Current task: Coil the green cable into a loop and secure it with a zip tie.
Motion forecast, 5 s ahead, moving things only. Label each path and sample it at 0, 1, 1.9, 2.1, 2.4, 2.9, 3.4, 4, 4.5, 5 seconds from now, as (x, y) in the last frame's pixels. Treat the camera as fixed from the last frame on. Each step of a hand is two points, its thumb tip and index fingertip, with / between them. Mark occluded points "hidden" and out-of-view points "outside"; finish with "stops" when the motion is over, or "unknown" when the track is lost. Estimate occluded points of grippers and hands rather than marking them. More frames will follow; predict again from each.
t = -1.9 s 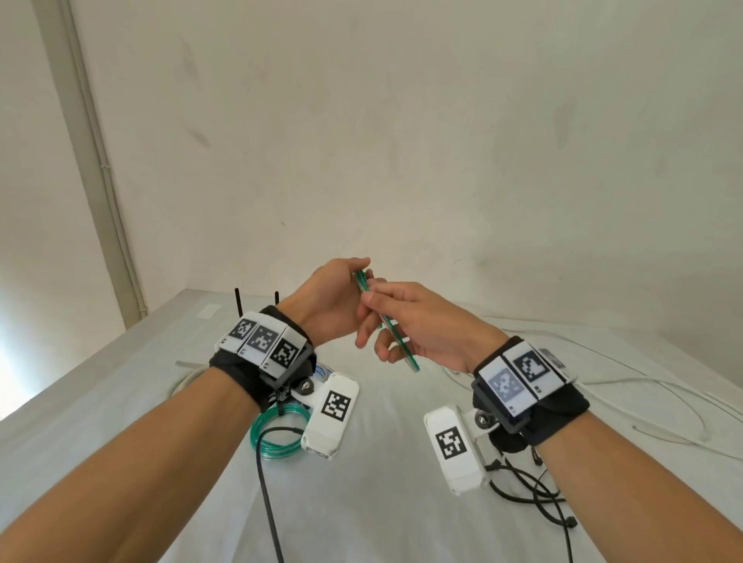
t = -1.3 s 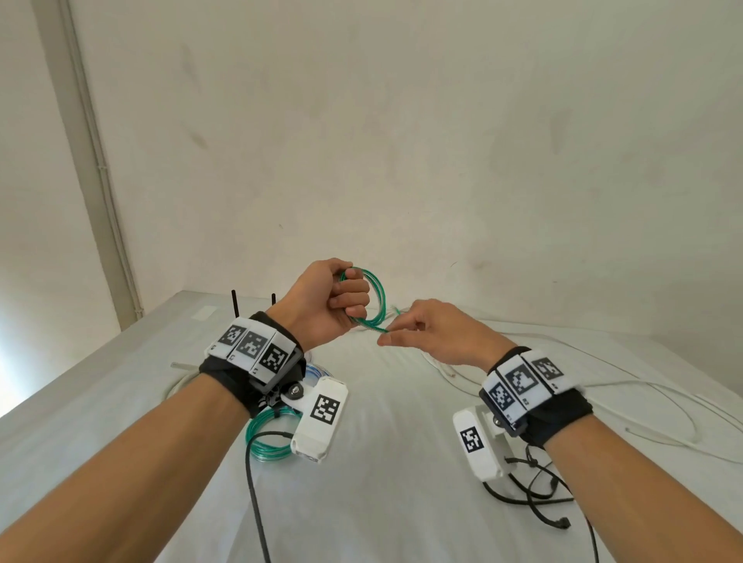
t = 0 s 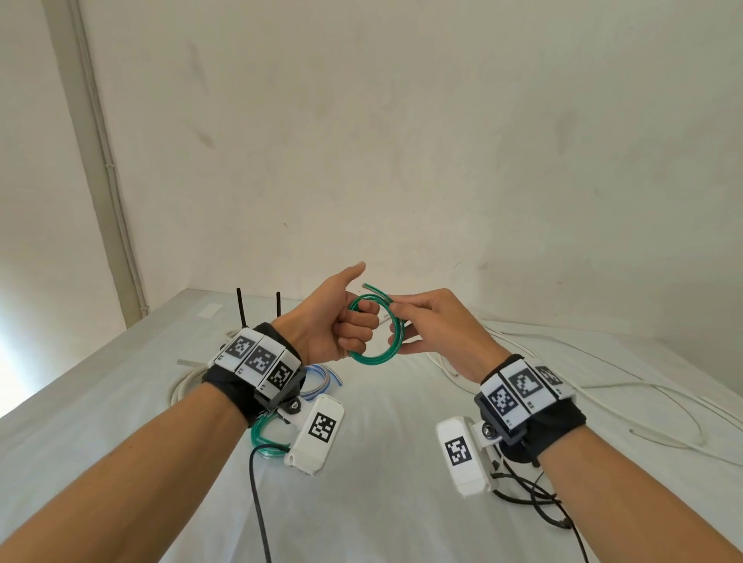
green cable: (376, 329) (390, 339) (390, 331) (390, 330) (383, 339) (386, 317) (390, 329) (400, 326) (416, 347) (417, 368)
left hand: (371, 273)/(358, 305) (379, 296)/(388, 314) (385, 294)/(385, 309) (382, 293)/(381, 306) (381, 300)/(372, 307) (371, 290)/(361, 289) (373, 295)/(370, 294) (391, 284)/(383, 291) (408, 314)/(392, 315) (413, 335)/(399, 337)
right hand: (394, 308)/(376, 304) (388, 298)/(391, 316) (402, 297)/(398, 302) (404, 297)/(405, 304) (385, 293)/(373, 313) (405, 288)/(394, 312) (398, 288)/(390, 305) (411, 284)/(416, 303) (443, 324)/(432, 349) (480, 437)/(492, 430)

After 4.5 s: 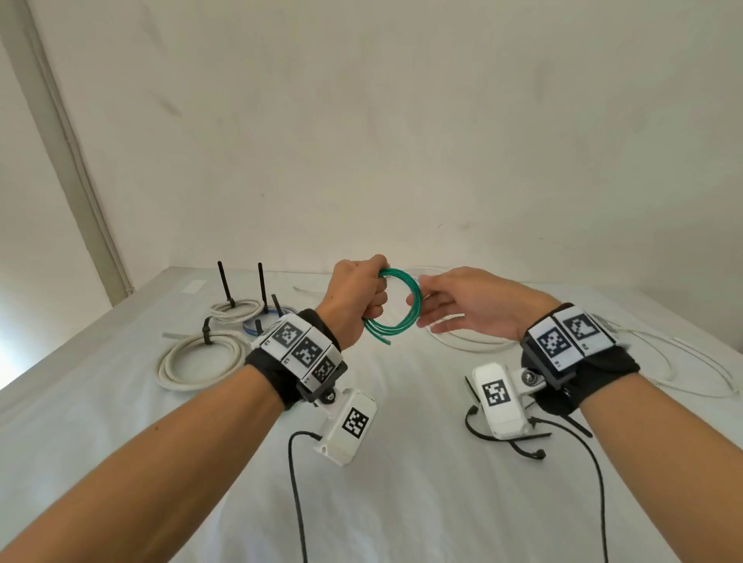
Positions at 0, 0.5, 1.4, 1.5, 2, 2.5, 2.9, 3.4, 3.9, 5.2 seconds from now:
green cable: (392, 303) (395, 324) (372, 304) (378, 303) (377, 308) (377, 309) (374, 314) (368, 308) (360, 300) (365, 300)
black zip tie: hidden (477, 401) (405, 284) (400, 272) (391, 275) (387, 270) (383, 271) (382, 267) (379, 255) (376, 267)
left hand: (383, 272)/(366, 273) (391, 293)/(375, 295) (358, 276)/(352, 279) (363, 273)/(359, 279) (371, 270)/(391, 271) (377, 258)/(393, 266) (377, 259)/(392, 266) (369, 258)/(390, 254) (364, 253)/(383, 249) (376, 264)/(381, 258)
right hand: (418, 279)/(408, 304) (461, 386)/(472, 379) (428, 249)/(423, 254) (418, 250)/(413, 254) (402, 251)/(398, 259) (388, 262)/(381, 273) (387, 261)/(377, 270) (388, 259)/(381, 270) (387, 258)/(384, 255) (377, 249)/(377, 243)

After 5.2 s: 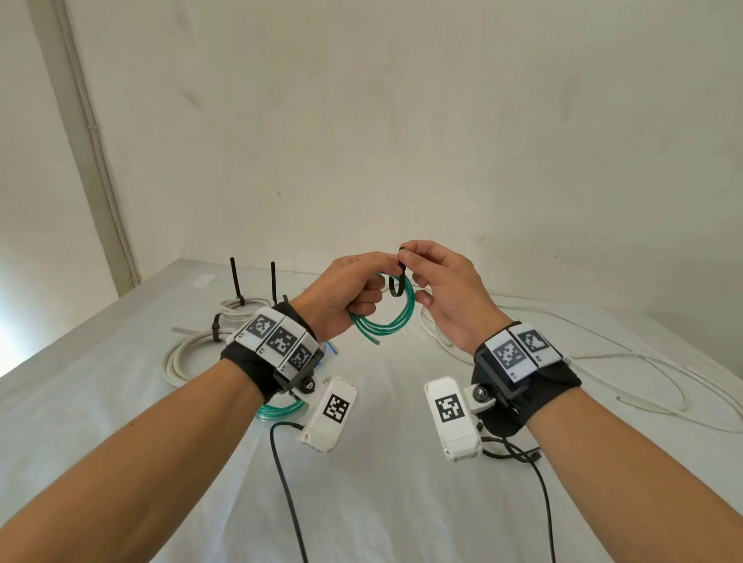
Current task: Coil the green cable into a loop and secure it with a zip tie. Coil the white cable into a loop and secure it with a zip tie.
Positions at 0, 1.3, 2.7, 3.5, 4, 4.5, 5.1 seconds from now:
green cable: (384, 309) (359, 319) (337, 299) (354, 356) (343, 375) stops
black zip tie: (398, 276) (374, 270) (347, 249) (346, 314) (349, 334) stops
white cable: (441, 337) (441, 337) (441, 337) (441, 337) (441, 337) (441, 337) (466, 291)
left hand: (398, 273)/(403, 267) (368, 289)/(381, 288) (333, 274)/(327, 269) (322, 291)/(317, 304) (335, 292)/(344, 305) (374, 299)/(384, 310) (423, 285)/(429, 310)
right hand: (400, 258)/(402, 252) (390, 242)/(384, 241) (357, 300)/(359, 301) (366, 352)/(371, 351) (386, 358)/(390, 359) (482, 347)/(482, 349) (466, 284)/(466, 289)

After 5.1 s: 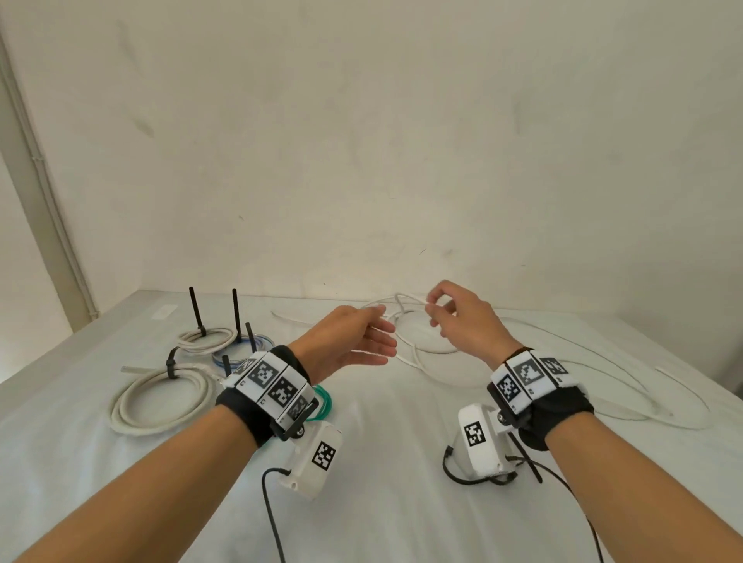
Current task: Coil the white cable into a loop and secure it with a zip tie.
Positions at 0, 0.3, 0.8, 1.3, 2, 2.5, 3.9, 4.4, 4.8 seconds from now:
white cable: (420, 313) (405, 307) (367, 295) (379, 283) (369, 304) (375, 320) (340, 303) (338, 287) (341, 295)
left hand: (384, 307)/(392, 332) (378, 278)/(391, 282) (325, 236)/(345, 251) (340, 213)/(360, 237) (340, 290)/(346, 289) (365, 286)/(373, 273) (331, 256)/(327, 282) (321, 242)/(316, 270) (333, 266)/(338, 275)
right hand: (428, 303)/(428, 308) (404, 326)/(403, 320) (448, 327)/(445, 329) (404, 285)/(402, 275) (440, 280)/(417, 291) (376, 290)/(365, 313) (363, 282)/(371, 304) (371, 272)/(368, 293) (364, 264)/(370, 291)

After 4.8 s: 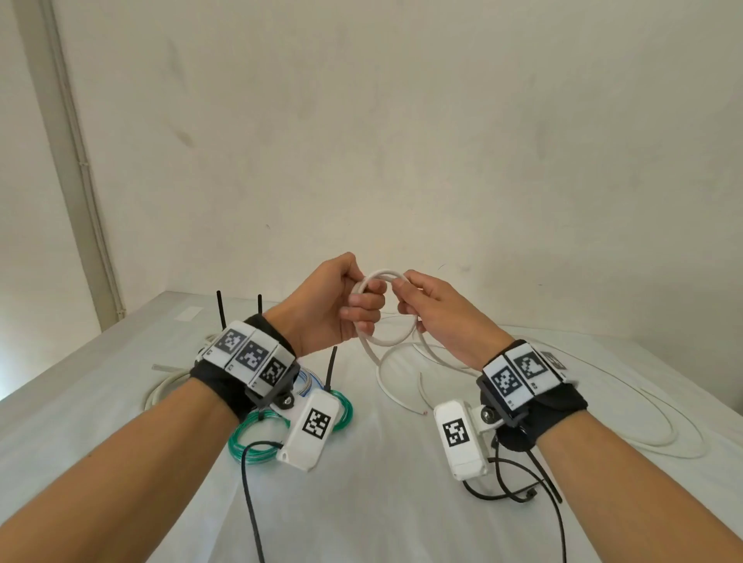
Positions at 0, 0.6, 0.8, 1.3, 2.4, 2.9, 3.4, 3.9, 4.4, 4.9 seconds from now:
white cable: (385, 308) (357, 281) (350, 275) (366, 300) (378, 294) (365, 290) (373, 300) (382, 308) (425, 277) (404, 293)
left hand: (365, 278)/(371, 288) (345, 229)/(338, 243) (359, 248)/(356, 253) (365, 284)/(363, 285) (361, 244)/(355, 275) (350, 257)/(340, 272) (362, 264)/(349, 280) (379, 265)/(370, 290) (387, 349)/(395, 346) (360, 273)/(372, 294)
right hand: (393, 278)/(398, 304) (391, 314)/(381, 332) (381, 319)/(361, 312) (393, 301)/(390, 288) (397, 239)/(395, 277) (392, 246)/(380, 280) (393, 254)/(406, 291) (401, 257)/(406, 289) (466, 243)/(453, 272) (438, 256)/(434, 286)

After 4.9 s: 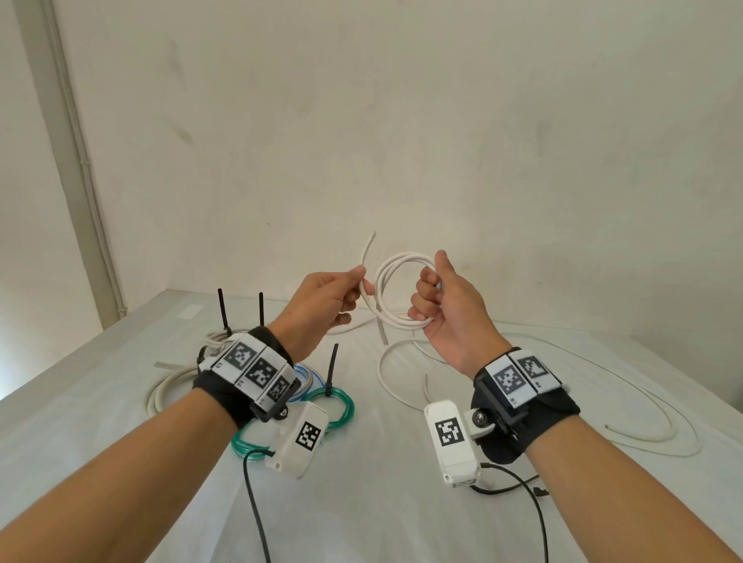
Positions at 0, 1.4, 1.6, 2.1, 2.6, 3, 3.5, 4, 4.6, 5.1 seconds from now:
white cable: (405, 290) (379, 338) (385, 325) (393, 330) (401, 334) (389, 367) (392, 373) (379, 357) (365, 342) (384, 343)
black zip tie: (485, 491) (485, 491) (485, 491) (485, 491) (485, 491) (485, 491) (478, 481) (452, 398) (416, 334) (394, 305)
left hand: (362, 271)/(373, 292) (370, 296)/(375, 310) (368, 288)/(367, 296) (383, 284)/(382, 300) (388, 291)/(379, 303) (388, 326)/(386, 336) (402, 333)/(407, 339) (377, 307)/(390, 321) (354, 295)/(372, 306) (377, 302)/(377, 312)
right hand: (439, 253)/(435, 283) (390, 285)/(391, 306) (407, 280)/(410, 295) (396, 272)/(400, 312) (417, 286)/(413, 323) (445, 418)/(458, 429) (453, 464)/(463, 449) (438, 362)/(439, 360) (426, 296)/(417, 293) (401, 303)/(396, 296)

